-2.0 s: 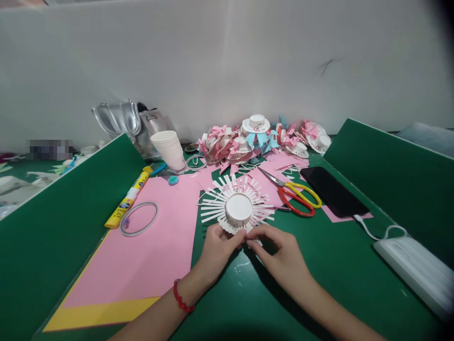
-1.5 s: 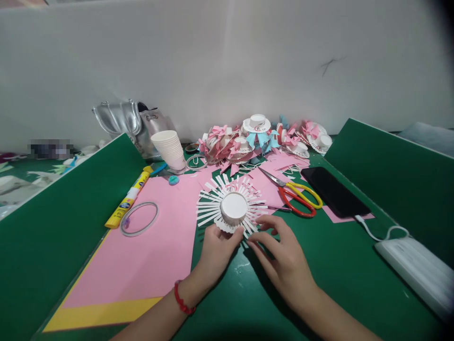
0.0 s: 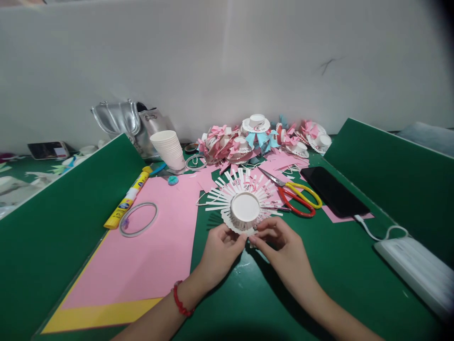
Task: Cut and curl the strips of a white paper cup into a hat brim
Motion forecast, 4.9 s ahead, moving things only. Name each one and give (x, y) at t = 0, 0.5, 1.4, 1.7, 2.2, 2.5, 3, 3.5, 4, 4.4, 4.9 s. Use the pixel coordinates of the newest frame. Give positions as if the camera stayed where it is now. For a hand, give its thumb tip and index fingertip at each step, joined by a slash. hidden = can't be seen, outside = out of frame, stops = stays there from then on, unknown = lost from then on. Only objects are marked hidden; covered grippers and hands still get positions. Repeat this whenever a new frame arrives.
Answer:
right hand: (252, 236)/(259, 232) (258, 232)/(262, 234) (251, 240)/(252, 242) (251, 240)/(252, 242) (253, 239)/(257, 241) (254, 238)/(257, 239) (254, 234)/(262, 234) (253, 236)/(259, 231) (255, 233)/(260, 230) (251, 236)/(257, 231) (253, 232)/(253, 234)

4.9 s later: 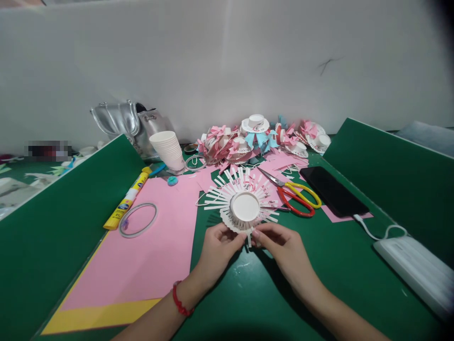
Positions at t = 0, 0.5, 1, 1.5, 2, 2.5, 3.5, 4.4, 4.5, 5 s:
white paper cup cut into strips: (245, 208) (244, 210) (232, 208) (232, 207) (235, 208) (240, 212) (235, 210) (244, 214) (249, 211) (246, 210)
left hand: (250, 234)/(250, 235) (254, 236)/(250, 240) (246, 230)/(241, 237) (245, 229)/(239, 242) (248, 231)/(243, 245) (252, 235)/(246, 246) (247, 233)/(239, 245) (253, 239)/(253, 232) (254, 240)/(254, 230) (251, 235)/(250, 231)
right hand: (252, 232)/(252, 234) (252, 233)/(254, 239) (256, 243)/(247, 241) (255, 243)/(248, 245) (255, 233)/(251, 233) (251, 234)/(252, 238) (255, 242)/(249, 246) (253, 235)/(259, 238) (254, 233)/(262, 233) (258, 227)/(271, 221)

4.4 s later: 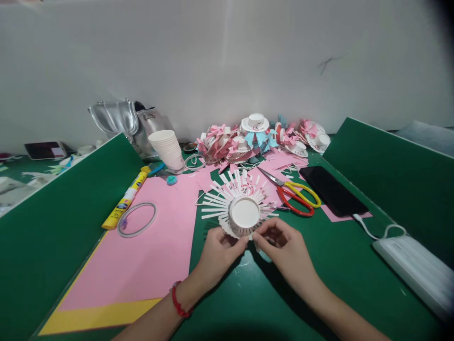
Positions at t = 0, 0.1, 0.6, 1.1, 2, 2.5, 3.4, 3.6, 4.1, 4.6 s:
white paper cup cut into strips: (244, 213) (248, 210) (245, 209) (247, 210) (237, 207) (236, 206) (235, 209) (239, 211) (241, 211) (239, 214)
left hand: (253, 238)/(253, 231) (254, 240)/(254, 229) (251, 235)/(250, 230) (254, 237)/(254, 230) (246, 230)/(241, 240) (247, 231)/(241, 239) (244, 230)/(244, 228) (245, 233)/(245, 233) (249, 236)/(248, 234) (250, 238)/(250, 225)
right hand: (252, 234)/(259, 238) (253, 233)/(262, 232) (257, 226)/(270, 220) (253, 233)/(266, 211) (251, 237)/(251, 236) (249, 238)/(251, 237) (256, 237)/(251, 241) (254, 234)/(254, 239) (253, 231)/(258, 238) (254, 233)/(258, 234)

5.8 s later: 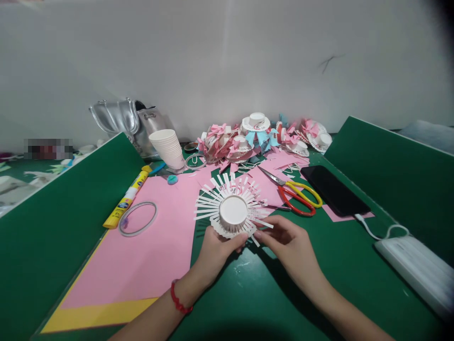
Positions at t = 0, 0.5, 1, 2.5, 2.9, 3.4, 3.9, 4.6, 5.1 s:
left hand: (248, 234)/(242, 241) (252, 239)/(250, 230) (255, 242)/(255, 233) (253, 236)/(247, 247) (249, 233)/(244, 243) (246, 231)/(241, 244) (244, 230)/(241, 239) (243, 226)/(239, 240) (244, 229)/(243, 235)
right hand: (255, 234)/(258, 227) (253, 234)/(258, 238) (256, 231)/(262, 228) (253, 233)/(267, 218) (256, 233)/(263, 228) (250, 239)/(248, 241) (250, 249)/(247, 244) (257, 242)/(249, 244) (261, 242)/(253, 243)

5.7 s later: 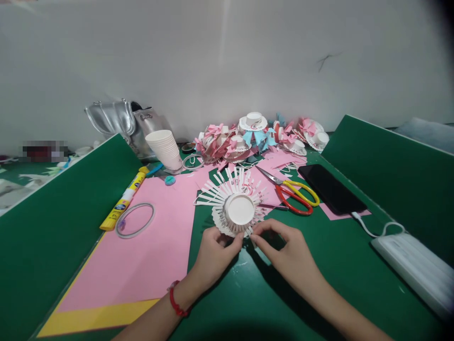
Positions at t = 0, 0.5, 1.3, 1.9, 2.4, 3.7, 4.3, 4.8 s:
left hand: (245, 234)/(244, 239) (247, 235)/(245, 238) (249, 239)/(250, 230) (248, 238)/(250, 232) (247, 236)/(247, 228) (246, 231)/(240, 240) stops
right hand: (255, 235)/(253, 239) (254, 242)/(246, 244) (251, 236)/(260, 233) (255, 233)/(256, 236) (250, 235)/(255, 229) (249, 246)/(244, 247) (255, 241)/(247, 244) (255, 245)/(247, 249)

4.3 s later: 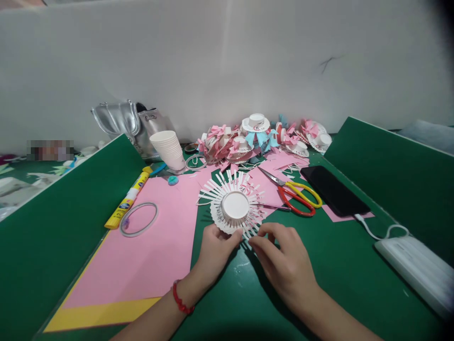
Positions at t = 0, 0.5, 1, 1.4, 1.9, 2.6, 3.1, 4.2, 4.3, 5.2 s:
white paper cup cut into strips: (235, 206) (236, 204) (244, 210) (247, 210) (250, 213) (252, 213) (242, 204) (239, 205) (238, 209) (239, 214)
left hand: (246, 229)/(240, 237) (247, 229)/(241, 238) (246, 234)/(247, 232) (249, 236)/(251, 231) (249, 240)/(252, 232) (254, 239)/(255, 230) (249, 232)/(248, 231) (247, 233)/(244, 238) (244, 236)/(246, 246) (239, 248)/(250, 241)
right hand: (258, 241)/(250, 245) (258, 246)/(250, 249) (258, 237)/(256, 242) (254, 239)/(253, 242) (254, 240)/(255, 243) (256, 236)/(258, 232) (262, 227)/(269, 221) (248, 238)/(252, 239) (248, 240)/(252, 240) (258, 246)/(253, 245)

